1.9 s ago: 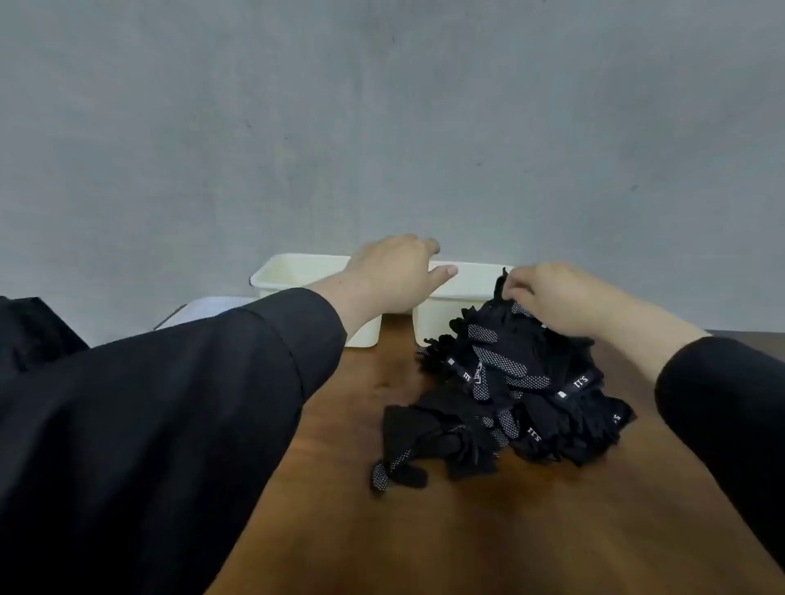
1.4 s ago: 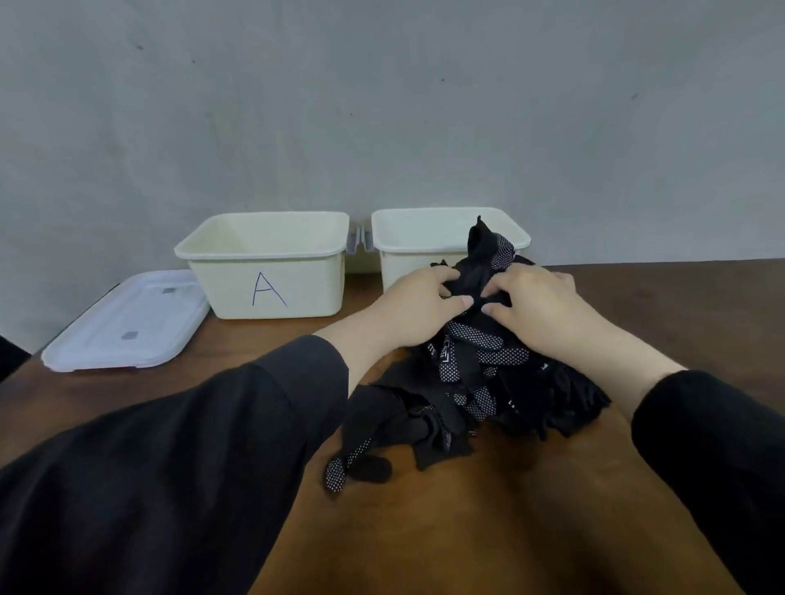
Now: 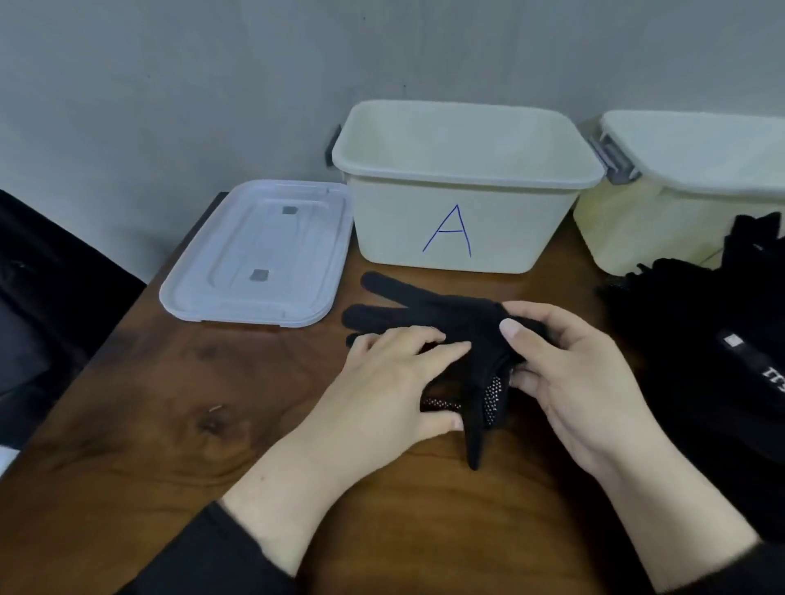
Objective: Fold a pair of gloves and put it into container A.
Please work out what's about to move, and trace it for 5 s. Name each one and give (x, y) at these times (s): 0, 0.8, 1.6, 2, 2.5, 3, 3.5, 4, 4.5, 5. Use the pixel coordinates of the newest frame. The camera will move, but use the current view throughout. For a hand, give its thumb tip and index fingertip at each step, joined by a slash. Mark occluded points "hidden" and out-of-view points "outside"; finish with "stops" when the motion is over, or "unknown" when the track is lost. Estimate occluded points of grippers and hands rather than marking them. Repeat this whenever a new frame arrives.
black knit glove with white grip dots: (448, 329) (446, 282) (476, 384) (454, 390) stops
black knit glove with white grip dots: (481, 383) (576, 388) (586, 367) (529, 383) (562, 344) (562, 388) (598, 460) (613, 326) (511, 200) (442, 368)
left hand: (471, 411)/(474, 338) (448, 271)/(454, 274) (508, 362)/(513, 331) (507, 366)/(511, 318) (483, 347)/(508, 318) (512, 343)/(536, 337) (493, 351)/(502, 343) (436, 441)/(433, 389) (353, 328)/(365, 318) (402, 364)/(398, 331)
right hand: (506, 327)/(501, 310) (622, 349)/(598, 311) (638, 329)/(616, 311) (561, 359)/(558, 326) (612, 336)/(597, 328) (611, 357)/(571, 315) (677, 365)/(653, 371) (642, 211)/(666, 210) (548, 105)/(546, 112) (446, 431)/(445, 411)

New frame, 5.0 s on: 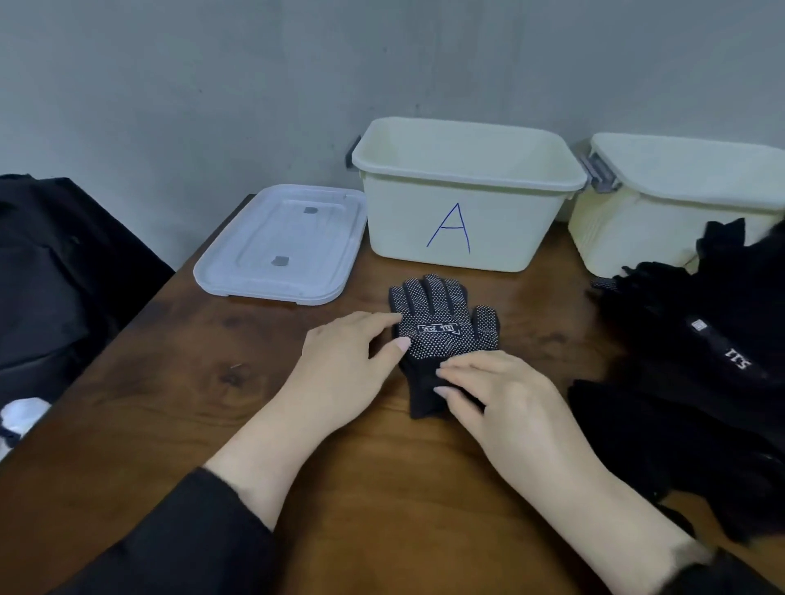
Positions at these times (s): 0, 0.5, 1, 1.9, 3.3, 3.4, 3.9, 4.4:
black knit glove with white grip dots: (435, 356) (435, 356) (452, 356) (448, 354) (443, 367) (446, 369) (446, 360) (447, 362)
black knit glove with white grip dots: (439, 340) (447, 343) (451, 344) (447, 343) (440, 356) (443, 357) (444, 351) (446, 351)
left hand: (404, 333)/(402, 308) (414, 350)/(408, 310) (434, 416)/(442, 397) (418, 417)/(422, 392) (418, 394)/(446, 356) (416, 389)/(444, 365) (433, 386)/(437, 373) (427, 364)/(414, 357)
right hand: (440, 394)/(439, 376) (423, 412)/(418, 398) (462, 424)/(449, 401) (451, 428)/(445, 398) (476, 392)/(461, 390) (474, 393)/(457, 390) (471, 391)/(455, 385) (471, 369)/(465, 354)

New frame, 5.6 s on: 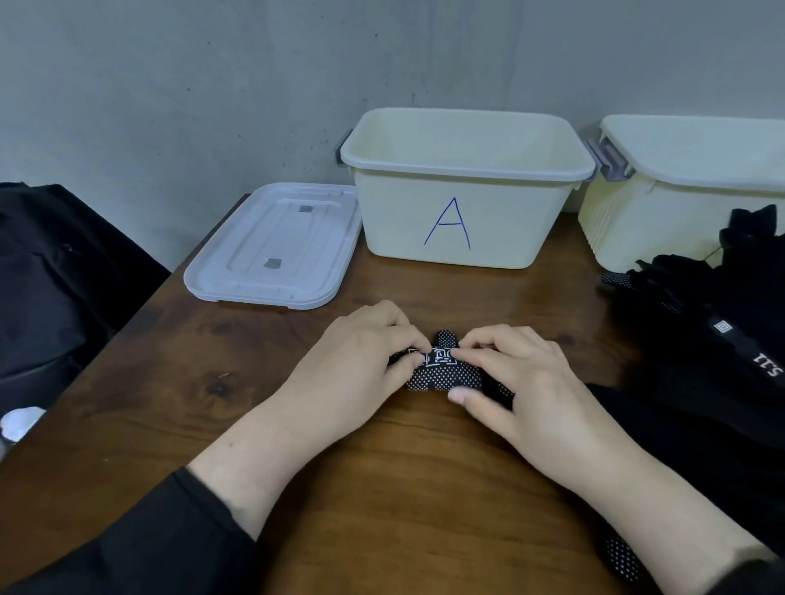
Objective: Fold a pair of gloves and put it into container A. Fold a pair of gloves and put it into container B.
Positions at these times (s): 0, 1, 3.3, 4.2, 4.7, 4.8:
black fingerless 5.11 glove: (718, 321) (718, 321) (718, 321) (718, 321) outside outside
left hand: (423, 356)/(431, 344) (434, 381)/(439, 324) (373, 224)/(369, 182) (629, 353)/(624, 309) (648, 366)/(637, 321) (640, 360)/(632, 318)
right hand: (457, 389)/(448, 354) (456, 384)/(445, 345) (420, 208)/(424, 205) (745, 315)/(736, 298) outside outside

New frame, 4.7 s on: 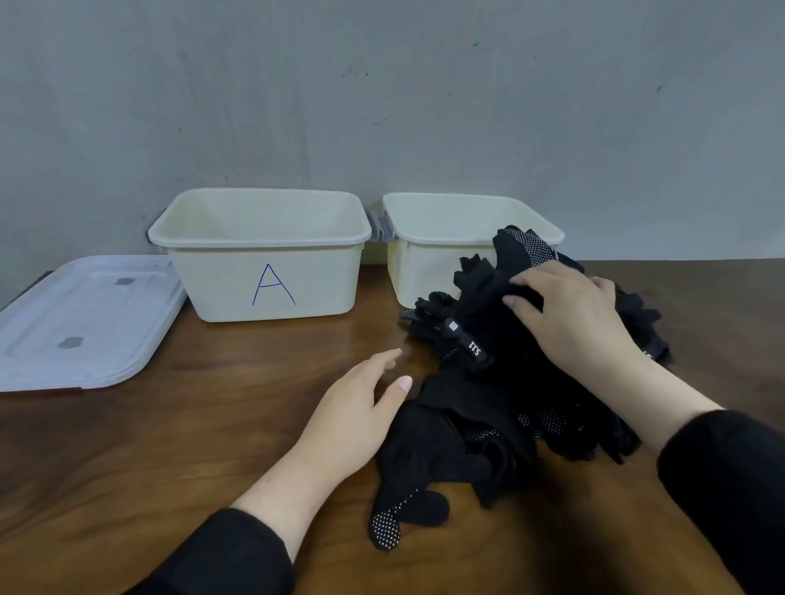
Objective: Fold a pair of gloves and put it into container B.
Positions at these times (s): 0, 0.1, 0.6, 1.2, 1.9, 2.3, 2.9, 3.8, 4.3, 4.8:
black fingerless 5.11 glove: (481, 321) (485, 292) (391, 325) (248, 440) (278, 450) stops
black knit glove with white grip dots: (420, 456) (420, 456) (420, 456) (420, 456) (420, 456) (421, 408) (414, 373) (388, 334) stops
black knit glove with white grip dots: hidden hidden hidden hidden hidden hidden hidden (472, 406) (482, 361) (486, 360)
left hand: (403, 376)/(400, 344) (397, 373)/(396, 342) (362, 325)/(370, 307) (193, 437)/(193, 404) (338, 450)/(323, 424) (408, 462)/(374, 367) (371, 386)/(362, 352) (437, 466)/(438, 427) (461, 469)/(448, 416) (454, 426)/(454, 432)
right hand: (508, 295)/(511, 284) (516, 280)/(518, 269) (416, 316)/(412, 274) (269, 389)/(265, 371) (439, 466)/(419, 437) (434, 364)/(431, 367) (427, 325)/(412, 339) (468, 383)/(470, 395) (494, 316)/(489, 325) (500, 329)/(491, 330)

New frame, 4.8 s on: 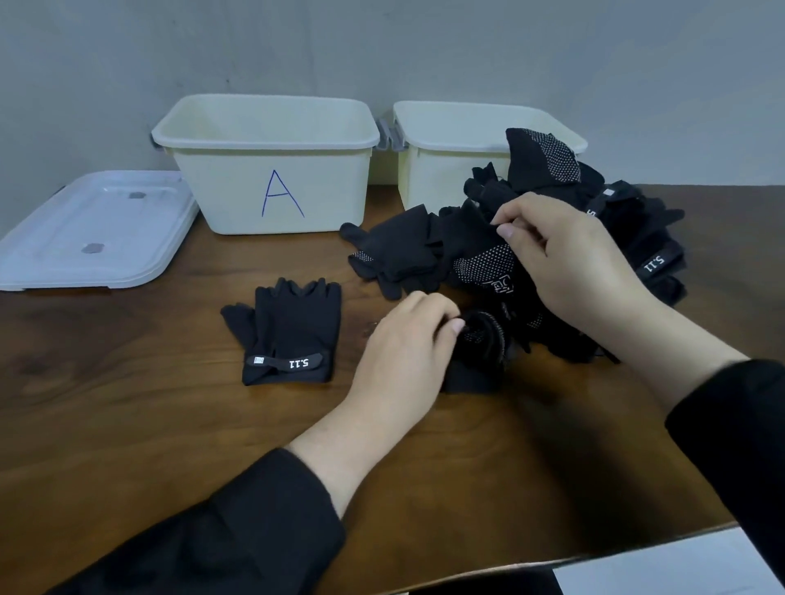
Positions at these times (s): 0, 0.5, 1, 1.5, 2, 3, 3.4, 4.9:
black fingerless 5.11 glove: (654, 264) (654, 264) (644, 277) (636, 288) (629, 298) (257, 248) (217, 248) (247, 227)
black knit glove with white grip dots: (491, 258) (465, 347) (485, 365) (485, 365) (485, 365) hidden hidden hidden
left hand: (455, 320)/(455, 327) (431, 320)/(431, 286) (492, 285)/(482, 262) (527, 257)/(522, 232) (489, 261)/(488, 240) (250, 228)/(276, 211) (228, 219)/(251, 205) (195, 225)/(196, 190)
right hand: (507, 226)/(497, 228) (468, 333)/(461, 339) (573, 254)/(591, 203) (593, 254)/(605, 207) (585, 260)/(595, 205) (338, 239)/(324, 223) (276, 272)/(275, 232) (323, 215)/(303, 216)

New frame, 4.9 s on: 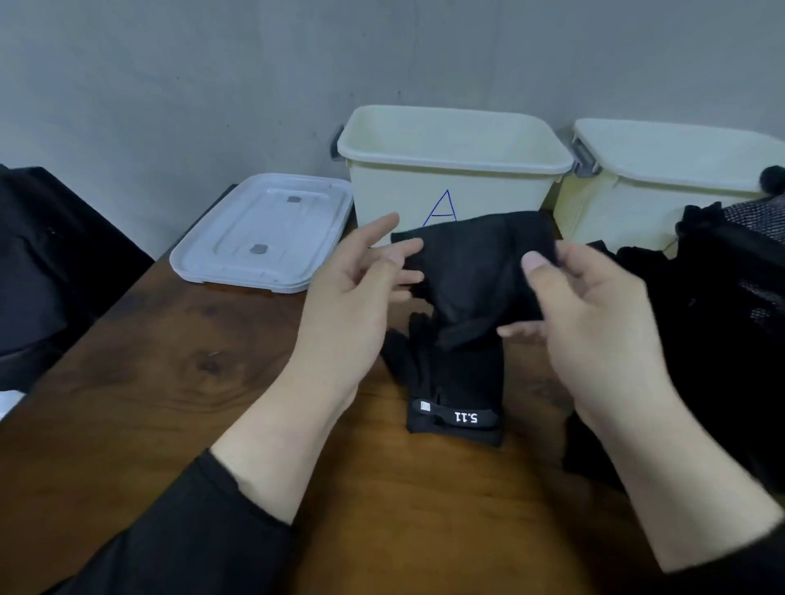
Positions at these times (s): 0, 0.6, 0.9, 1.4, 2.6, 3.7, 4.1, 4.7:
black fingerless 5.11 glove: (454, 380) (454, 380) (487, 411) (412, 319) (435, 356) (451, 387) (449, 369) (425, 357)
black fingerless 5.11 glove: (478, 270) (557, 242) (572, 229) (631, 226) (450, 225) (446, 355) (446, 352) (425, 361)
left hand: (391, 251)/(397, 213) (412, 291)/(405, 282) (432, 346)/(419, 355) (444, 221)/(426, 229) (355, 286)/(367, 277) (460, 449)/(459, 363) (440, 378)/(430, 372) (411, 343)/(405, 323)
right hand: (536, 256)/(511, 255) (600, 218)/(559, 223) (638, 209)/(581, 204) (700, 212)/(640, 197) (460, 229)/(445, 219) (476, 391)/(460, 361) (459, 417)/(452, 346) (448, 354)/(455, 314)

